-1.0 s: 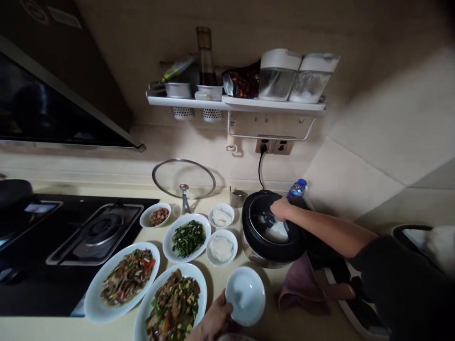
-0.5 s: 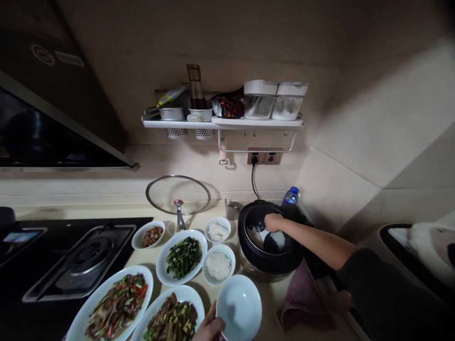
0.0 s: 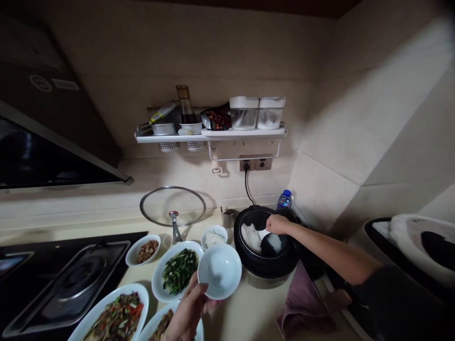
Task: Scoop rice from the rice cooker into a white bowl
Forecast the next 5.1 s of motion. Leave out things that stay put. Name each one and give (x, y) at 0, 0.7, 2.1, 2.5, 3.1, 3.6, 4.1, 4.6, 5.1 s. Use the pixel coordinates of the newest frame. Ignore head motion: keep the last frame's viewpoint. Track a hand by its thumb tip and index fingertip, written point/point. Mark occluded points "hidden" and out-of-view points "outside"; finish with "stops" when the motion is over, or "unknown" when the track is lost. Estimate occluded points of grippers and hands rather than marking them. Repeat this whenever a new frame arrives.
white rice bowl: (220, 271) (256, 224) (212, 269) (214, 274) (216, 270) (224, 254) (220, 258) (218, 270) (226, 294)
white rice paddle: (262, 233) (266, 225) (256, 235) (271, 238) (257, 238) (254, 229) (231, 254) (262, 223) (265, 230)
left hand: (211, 283)/(206, 266) (254, 228)/(244, 226) (203, 286)/(201, 283) (206, 290)/(201, 288) (208, 285)/(205, 276) (218, 267)/(210, 254) (213, 269)/(208, 265) (211, 285)/(205, 270) (215, 311)/(207, 292)
right hand: (268, 229)/(268, 232) (278, 221)/(275, 223) (263, 233)/(264, 235) (274, 233)/(271, 230) (263, 237)/(264, 239) (270, 234)/(267, 236) (259, 275)/(246, 265) (280, 229)/(275, 230) (263, 218)/(264, 221)

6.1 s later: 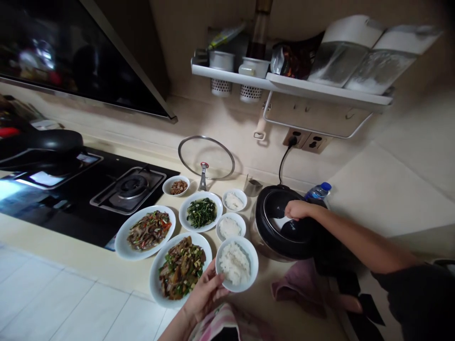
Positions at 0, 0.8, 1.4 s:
white rice bowl: (237, 264) (234, 271) (233, 274)
white rice paddle: (283, 221) (261, 228) (243, 234)
left hand: (226, 274)/(224, 256) (226, 278)/(225, 267) (228, 287)/(230, 279)

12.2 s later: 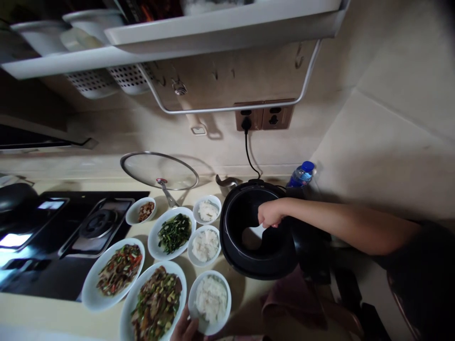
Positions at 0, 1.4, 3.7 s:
white rice paddle: (258, 230) (197, 219) (205, 305)
purple cloth: (290, 298) (290, 298) (312, 339)
right hand: (267, 226)/(265, 231) (206, 221)/(209, 219) (317, 319)/(311, 309)

